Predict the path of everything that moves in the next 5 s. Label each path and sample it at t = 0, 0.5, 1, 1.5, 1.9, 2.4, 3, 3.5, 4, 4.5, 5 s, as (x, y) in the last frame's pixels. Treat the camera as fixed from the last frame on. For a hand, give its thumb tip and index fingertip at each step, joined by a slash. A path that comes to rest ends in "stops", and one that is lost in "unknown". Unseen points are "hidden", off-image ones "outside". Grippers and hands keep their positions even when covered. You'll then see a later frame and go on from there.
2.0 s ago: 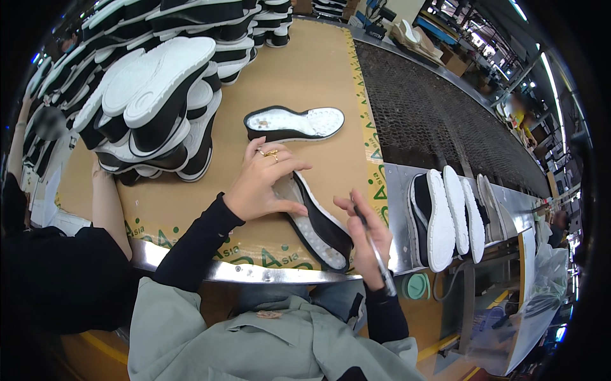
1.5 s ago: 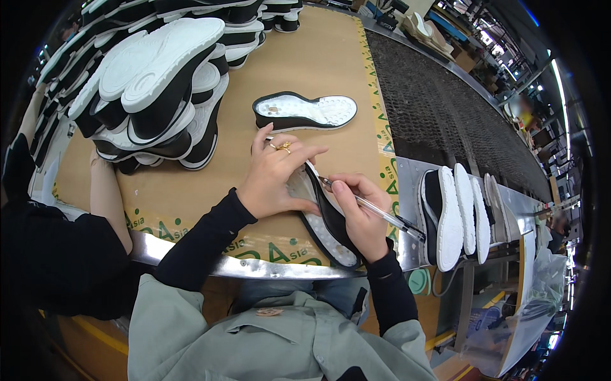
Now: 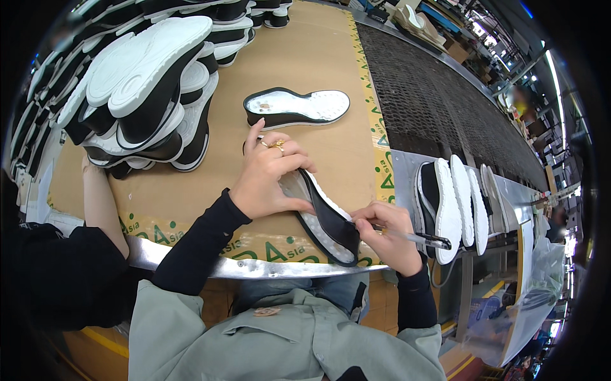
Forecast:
clear ballpoint pen: (406, 235) (399, 268) (388, 272) (433, 277) (452, 271) (395, 238) (389, 254) (385, 255) (425, 222) (443, 272) (431, 166)
black and white wedge sole: (315, 208) (316, 209) (297, 186) (352, 206) (388, 201) (333, 153) (334, 153) (333, 152) (348, 169) (407, 215) (394, 161)
black and white wedge sole: (296, 108) (296, 108) (296, 108) (296, 108) (296, 108) (296, 108) (296, 108) (296, 108) (296, 108) (298, 104) (312, 140)
left hand: (309, 210)/(309, 174) (306, 209)/(307, 171) (330, 260)/(346, 216) (372, 255)/(383, 195) (401, 224)/(392, 160) (300, 99)/(323, 100) (315, 91)/(333, 97) (312, 88)/(329, 96) (334, 119)/(358, 121) (306, 125)/(286, 83) (301, 119)/(300, 111)
right hand: (361, 222)/(358, 221) (372, 245)/(370, 242) (365, 245)/(364, 240) (414, 240)/(414, 238) (436, 223)/(443, 216) (373, 190)/(380, 184) (365, 213)/(370, 206) (363, 213)/(368, 209) (404, 209)/(400, 178) (399, 253)/(417, 198) (393, 142)/(405, 122)

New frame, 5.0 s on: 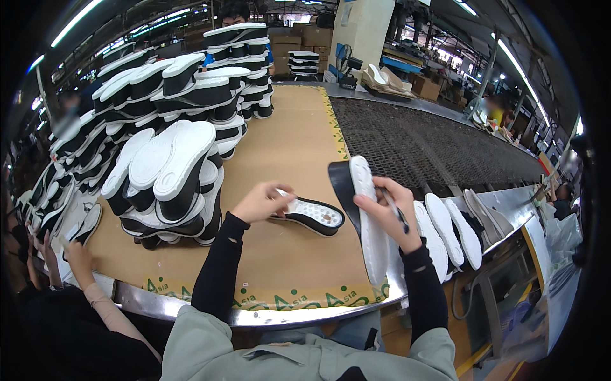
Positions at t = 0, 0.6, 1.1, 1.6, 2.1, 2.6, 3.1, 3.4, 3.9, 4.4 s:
clear ballpoint pen: (394, 210) (283, 185) (337, 172) (357, 210) (352, 211) (354, 212) (355, 216) (428, 291) (436, 289) (415, 231)
black and white wedge sole: (363, 214) (297, 200) (306, 198) (257, 156) (145, 119) (148, 134) stops
black and white wedge sole: (304, 213) (295, 217) (302, 218) (240, 174) (150, 141) (152, 154) (154, 152) stops
black and white wedge sole: (431, 243) (431, 243) (431, 243) (431, 243) (431, 243) (431, 243) (431, 243) (431, 243) (431, 238) (353, 256)
left hand: (290, 198)/(290, 192) (233, 164)/(246, 182) (274, 176)/(263, 171) (177, 110)/(170, 96) (101, 111)/(109, 117) (112, 127)/(112, 140) (203, 105)/(177, 65) (315, 204)/(313, 157) (344, 249)/(351, 204) (375, 258)/(371, 191)
right hand: (357, 200)/(367, 182) (275, 199)/(281, 176) (311, 172)/(313, 162) (339, 195)/(343, 189) (338, 196)/(343, 191) (340, 199)/(344, 192) (349, 195)/(350, 187) (426, 260)/(433, 249) (432, 263)/(447, 258) (380, 235)/(391, 212)

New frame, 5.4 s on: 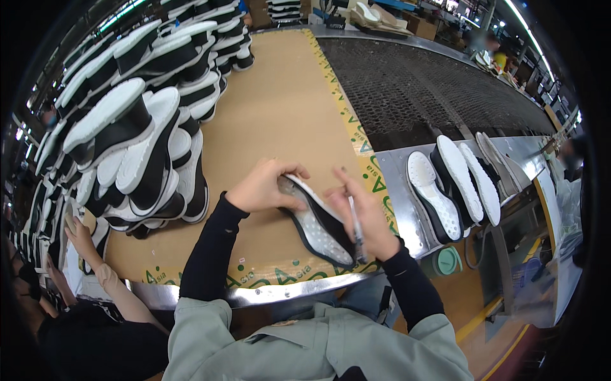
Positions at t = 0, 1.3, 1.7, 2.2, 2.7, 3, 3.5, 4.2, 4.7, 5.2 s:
clear ballpoint pen: (354, 221) (357, 196) (376, 221) (376, 222) (408, 250) (403, 266) (395, 274) (434, 261) (452, 257) (448, 241)
black and white wedge sole: (313, 217) (315, 218) (317, 219) (316, 219) (315, 220) (315, 221) (300, 213) (331, 224) (344, 218) (334, 210)
left hand: (303, 210)/(303, 179) (316, 213)/(308, 185) (316, 215)/(306, 188) (316, 214)/(305, 188) (312, 214)/(302, 188) (309, 213)/(299, 187) (330, 265)/(342, 225) (366, 266)/(375, 214) (366, 261)/(365, 182) (346, 236)/(337, 156)
right hand: (327, 201)/(333, 173) (310, 183)/(320, 187) (329, 201)/(334, 203) (332, 204)/(338, 205) (367, 231)/(370, 236) (372, 241)/(373, 245) (367, 248)/(366, 249) (396, 232)/(393, 234) (407, 217)/(408, 222) (391, 193)/(393, 201)

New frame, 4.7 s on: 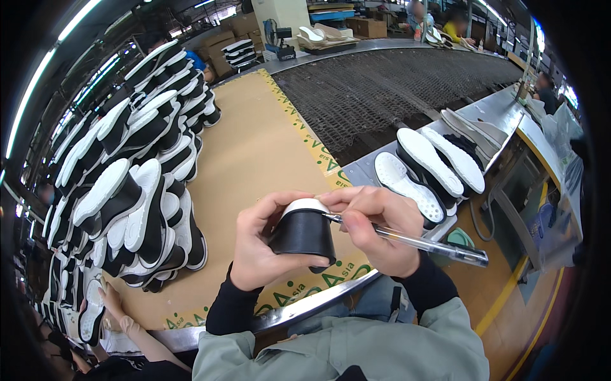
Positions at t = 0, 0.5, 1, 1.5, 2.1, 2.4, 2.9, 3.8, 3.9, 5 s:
clear ballpoint pen: (406, 239) (389, 226) (350, 247) (355, 259) (371, 272) (376, 263) (452, 235) (379, 257) (371, 259) (350, 234)
black and white wedge sole: (303, 233) (295, 229) (287, 220) (283, 218) (283, 220) (282, 216) (256, 181) (252, 188) stops
black and white wedge sole: (409, 188) (409, 188) (409, 188) (409, 188) (409, 188) (409, 188) (409, 188) (337, 217) (329, 221) (326, 244)
left hand: (328, 264)/(309, 199) (299, 247)/(283, 185) (255, 213)/(275, 174) (243, 195)/(269, 171) (241, 192)/(268, 174) (238, 179)/(260, 169) (212, 174)/(211, 177) (298, 214)/(287, 177) (299, 222)/(290, 184) (297, 233)/(292, 217)
right hand: (347, 217)/(351, 221) (320, 202)/(327, 208) (309, 213)/(313, 212) (310, 233)/(319, 234) (329, 250)/(335, 249) (332, 245)/(338, 246) (435, 203)/(442, 199) (364, 255)/(369, 235) (351, 263)/(353, 246) (310, 229)/(308, 220)

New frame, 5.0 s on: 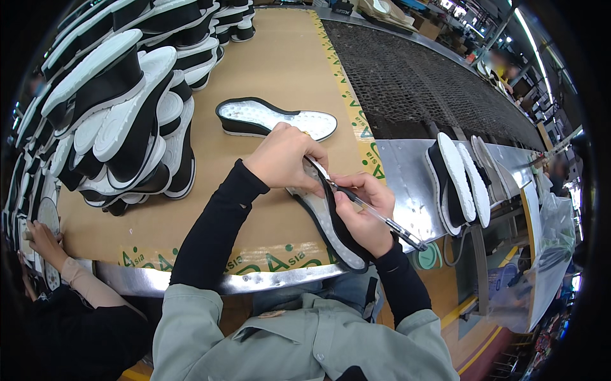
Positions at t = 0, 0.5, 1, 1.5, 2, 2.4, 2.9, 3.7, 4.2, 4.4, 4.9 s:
clear ballpoint pen: (380, 217) (378, 228) (376, 224) (379, 225) (388, 239) (405, 258) (406, 283) (430, 274) (447, 263) (421, 253) (389, 249)
black and white wedge sole: (329, 211) (328, 213) (327, 214) (327, 214) (328, 216) (330, 217) (334, 220) (356, 221) (388, 197) (375, 179) (347, 162)
left hand: (316, 192)/(316, 171) (317, 192)/(314, 172) (317, 194)/(313, 174) (318, 196)/(315, 174) (319, 206)/(320, 182) (316, 207)/(318, 184) (317, 221)/(330, 190) (369, 263)/(396, 161) (372, 221)/(345, 99) (357, 177)/(333, 91) (298, 110)/(310, 82)
right hand: (337, 194)/(338, 182) (339, 198)/(340, 188) (337, 198)/(339, 190) (336, 198)/(340, 191) (351, 218)/(354, 212) (368, 241)/(372, 234) (376, 261)/(381, 256) (394, 247)/(401, 243) (407, 216)/(421, 213) (383, 204)/(394, 202) (358, 207)/(367, 206)

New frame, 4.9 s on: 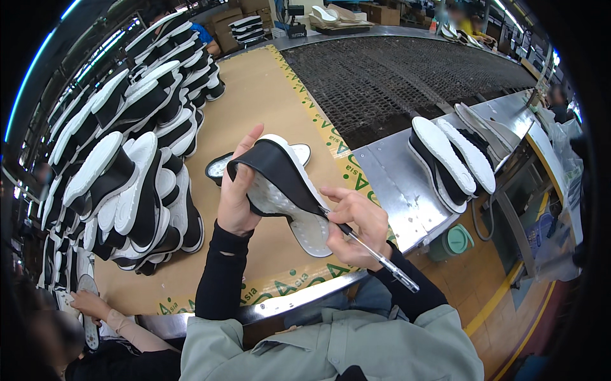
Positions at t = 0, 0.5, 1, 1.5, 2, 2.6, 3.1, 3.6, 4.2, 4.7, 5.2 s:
clear ballpoint pen: (372, 251) (383, 257) (386, 255) (399, 220) (368, 226) (394, 237) (390, 243) (389, 242) (391, 243) (399, 239) (421, 219)
left hand: (242, 164)/(260, 129) (241, 157)/(258, 129) (237, 154)/(256, 130) (232, 150)/(248, 133) (234, 160)/(252, 129) (226, 164)/(252, 128) (226, 164)/(252, 129) (227, 165)/(251, 129) (234, 163)/(254, 127) unknown
right hand: (334, 222)/(337, 219) (342, 231)/(346, 227) (344, 230)/(349, 228) (360, 208)/(360, 203) (324, 212)/(322, 196) (346, 229)/(343, 217) (341, 229)/(342, 218) (341, 229)/(341, 219) (341, 229)/(342, 219) (351, 225)/(349, 214) (394, 194)/(387, 173)

